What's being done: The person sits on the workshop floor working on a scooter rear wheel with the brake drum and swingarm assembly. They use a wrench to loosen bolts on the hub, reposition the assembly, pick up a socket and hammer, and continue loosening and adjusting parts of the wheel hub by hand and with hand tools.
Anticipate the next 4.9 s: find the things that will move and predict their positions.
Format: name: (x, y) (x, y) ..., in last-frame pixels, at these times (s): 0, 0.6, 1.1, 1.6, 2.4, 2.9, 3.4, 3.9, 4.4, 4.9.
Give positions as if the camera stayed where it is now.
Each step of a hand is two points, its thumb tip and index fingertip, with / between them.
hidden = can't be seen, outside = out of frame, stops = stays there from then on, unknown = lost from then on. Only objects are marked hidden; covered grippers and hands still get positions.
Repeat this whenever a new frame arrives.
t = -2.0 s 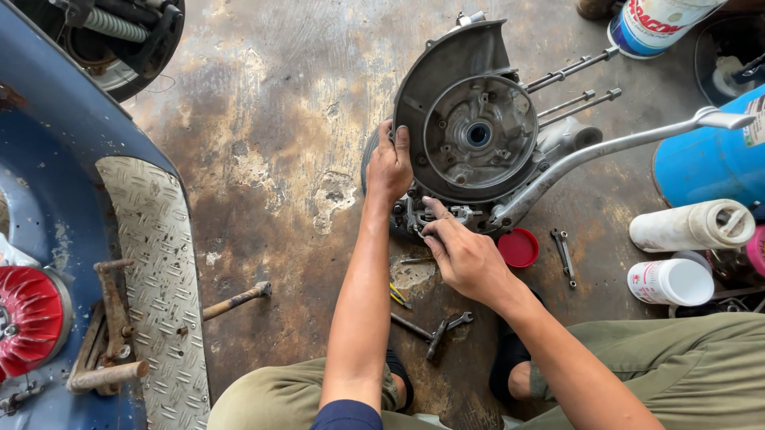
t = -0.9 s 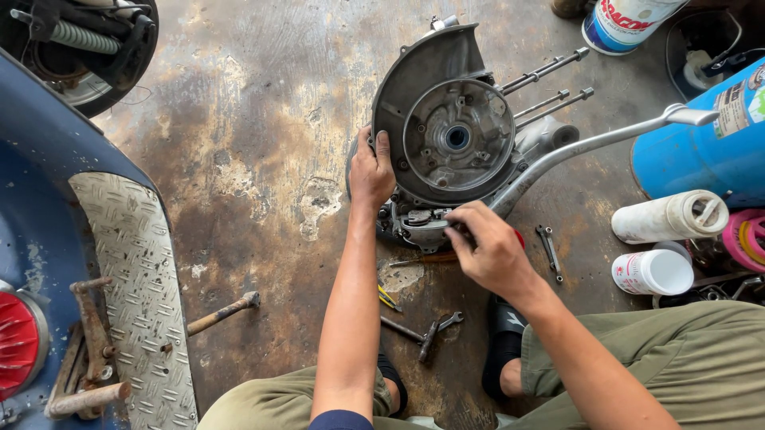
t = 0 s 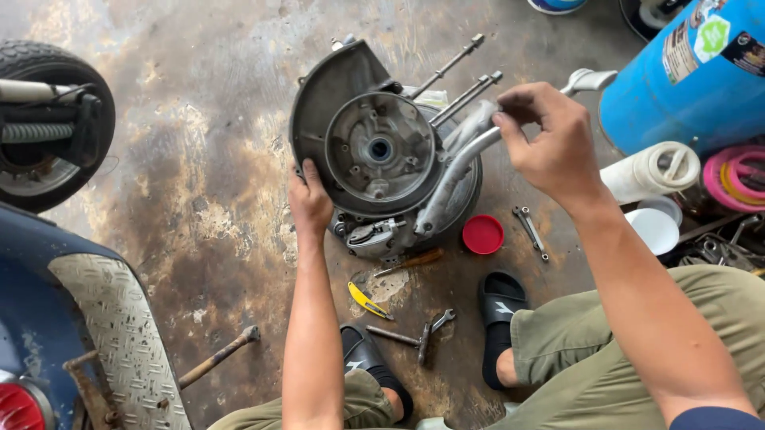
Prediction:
curved silver kick-start lever: (480, 142) (568, 157) (589, 153) (591, 167) (585, 169) (588, 158) (582, 140) (584, 127) (543, 154) (536, 175)
small metal nut: (497, 110) (478, 157) hidden hidden (602, 251) (574, 257) (483, 208) hidden hidden hidden
left hand: (308, 163)/(314, 162) (304, 162)/(313, 166) (302, 151)/(309, 166) (305, 153)/(313, 168) (303, 151)/(308, 150) (304, 143)/(312, 159) (302, 144)/(309, 160) (302, 145)/(309, 161) (302, 151)/(309, 163) (309, 151)/(314, 160)
right hand: (499, 121)/(502, 102) (481, 163)/(480, 152) (452, 200)/(455, 185) (440, 204)/(444, 193) (617, 263)/(610, 239) (583, 264)/(580, 247) (487, 211)/(491, 199) (443, 187)/(446, 177) (439, 192)/(441, 184) (434, 194)/(436, 191)

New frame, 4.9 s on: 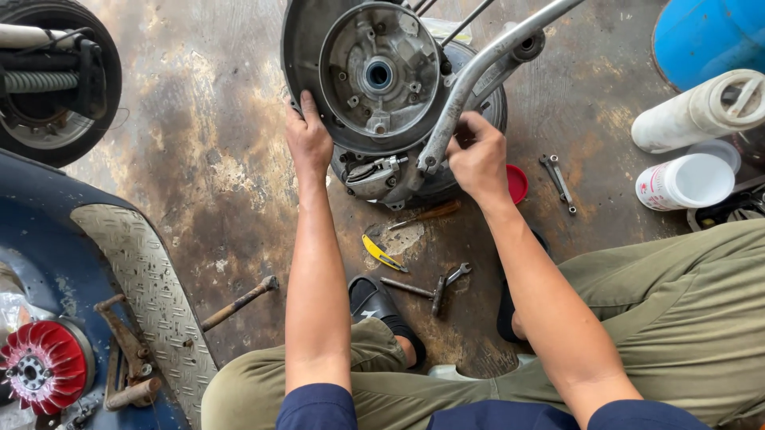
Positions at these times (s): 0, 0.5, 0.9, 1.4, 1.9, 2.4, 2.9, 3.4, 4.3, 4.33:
grey metal scooter engine casing: (379, 84) (378, 74) (376, 76) (374, 77) (378, 76) (379, 79) (377, 76) (380, 76) (396, 92) (397, 89)
curved silver kick-start lever: (478, 63) (477, 54) (473, 57) (471, 54) (480, 52) (482, 57) (478, 51) (483, 52) (534, 61) (533, 60)
left hand: (310, 89)/(318, 101) (309, 85)/(318, 101) (310, 84)/(319, 103) (309, 85)/(319, 103) (311, 87)/(321, 107) (312, 87)/(322, 106) (314, 86)/(323, 107) (317, 85)/(325, 100) (316, 45)/(318, 61) (316, 45)/(318, 61)
right hand: (442, 133)/(444, 131) (445, 125)/(445, 124) (445, 129)/(447, 124) (445, 127)/(450, 125) (443, 129)/(451, 127) (445, 129)/(449, 130) (445, 126)/(448, 127) (448, 129)/(453, 124) (469, 130)/(490, 77) (469, 129)/(492, 78)

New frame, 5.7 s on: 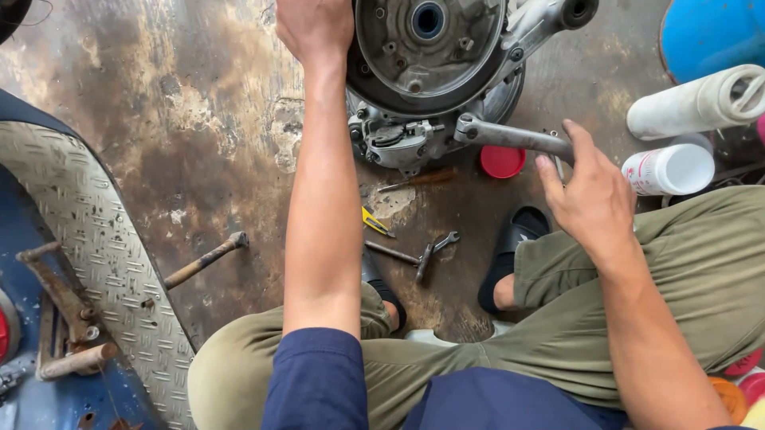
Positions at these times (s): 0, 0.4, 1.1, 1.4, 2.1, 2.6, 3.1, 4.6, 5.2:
grey metal scooter engine casing: (430, 54) (431, 39) (425, 32) (427, 33) (429, 32) (428, 32) (429, 32) (427, 30) (435, 31)
curved silver kick-start lever: (562, 149) (481, 140) stops
T-shaped socket wrench: (408, 258) (408, 258) (416, 261) (566, 182) (517, 131) (492, 142) (493, 126) (520, 141) (489, 113)
left hand: outside/(331, 9) outside/(325, 2) outside outside outside outside stops
right hand: (546, 162)/(573, 123) (409, 240)/(400, 236) (432, 281)/(429, 258) (590, 215)/(583, 172) (543, 151)/(533, 120) (525, 156)/(498, 127) (502, 158)/(487, 136) (548, 111)/(495, 96) (480, 127)/(497, 76)

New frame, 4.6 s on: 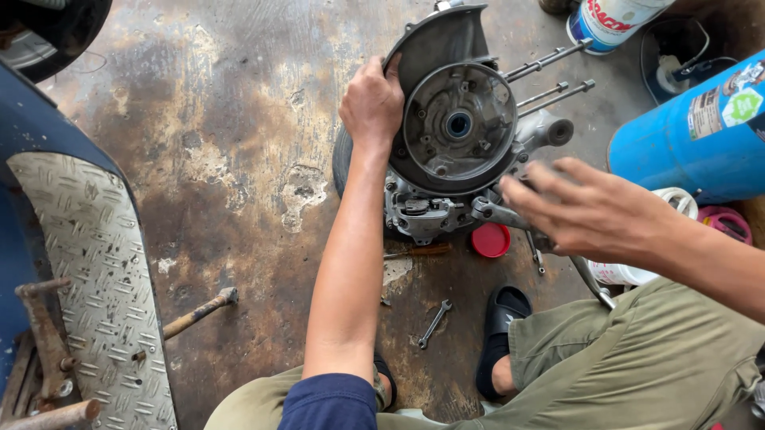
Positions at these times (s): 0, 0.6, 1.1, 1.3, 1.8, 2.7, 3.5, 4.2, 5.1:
T-shaped socket wrench: (535, 221) (513, 196) (528, 197) (536, 197) (527, 219) (542, 239) (517, 219) (532, 221) (530, 205)
right hand: (555, 202)/(516, 183) (501, 205)/(519, 169) (550, 235)/(521, 204) (573, 210)/(525, 187) (555, 202)/(541, 186) (569, 242)/(516, 188) (545, 228)/(508, 200) (557, 221)/(542, 202) (547, 245)/(508, 206)

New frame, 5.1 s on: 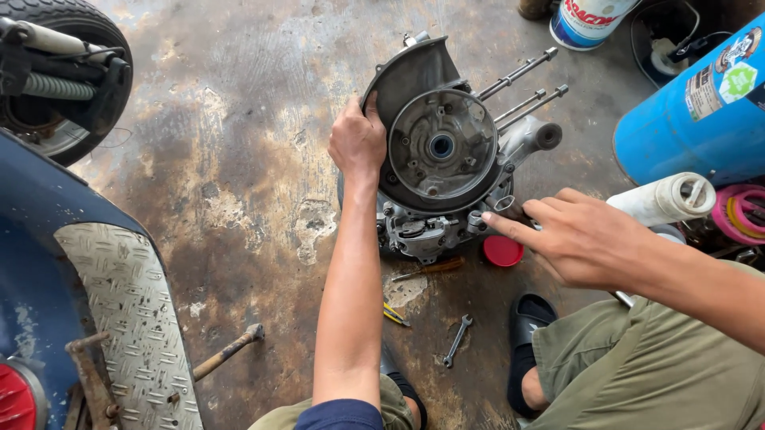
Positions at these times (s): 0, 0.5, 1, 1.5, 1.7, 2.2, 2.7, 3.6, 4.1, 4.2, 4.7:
T-shaped socket wrench: (512, 209) (502, 205) (500, 211) (499, 218) (502, 217) (504, 217) (552, 208) (517, 218) (500, 208) (501, 208) (494, 229)
right hand: (535, 245)/(490, 213) (552, 224)/(535, 216) (529, 220)/(499, 177) (524, 241)/(480, 226) (529, 238)/(481, 222) (525, 235)/(513, 227) (564, 236)/(547, 216) (534, 236)/(514, 227) (576, 199)/(502, 212) (562, 231)/(528, 221) (510, 229)/(475, 194)

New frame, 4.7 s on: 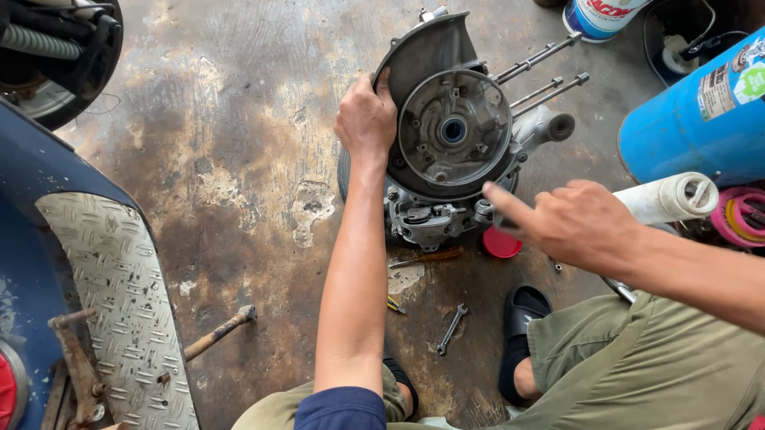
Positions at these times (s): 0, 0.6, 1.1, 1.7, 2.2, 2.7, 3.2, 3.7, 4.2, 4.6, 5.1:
T-shaped socket wrench: (508, 219) (532, 216) (505, 214) (503, 198) (518, 200) (516, 217) (521, 228) (523, 210) (528, 215) (533, 224) (564, 218)
right hand: (524, 219)/(491, 182) (548, 230)/(504, 187) (532, 211)/(510, 194) (568, 230)/(502, 217) (530, 234)/(499, 201) (525, 227)/(540, 192) (560, 228)/(514, 226) (514, 211)/(506, 202) (505, 203)/(497, 200) (498, 219)/(515, 196) (514, 198)/(526, 189)

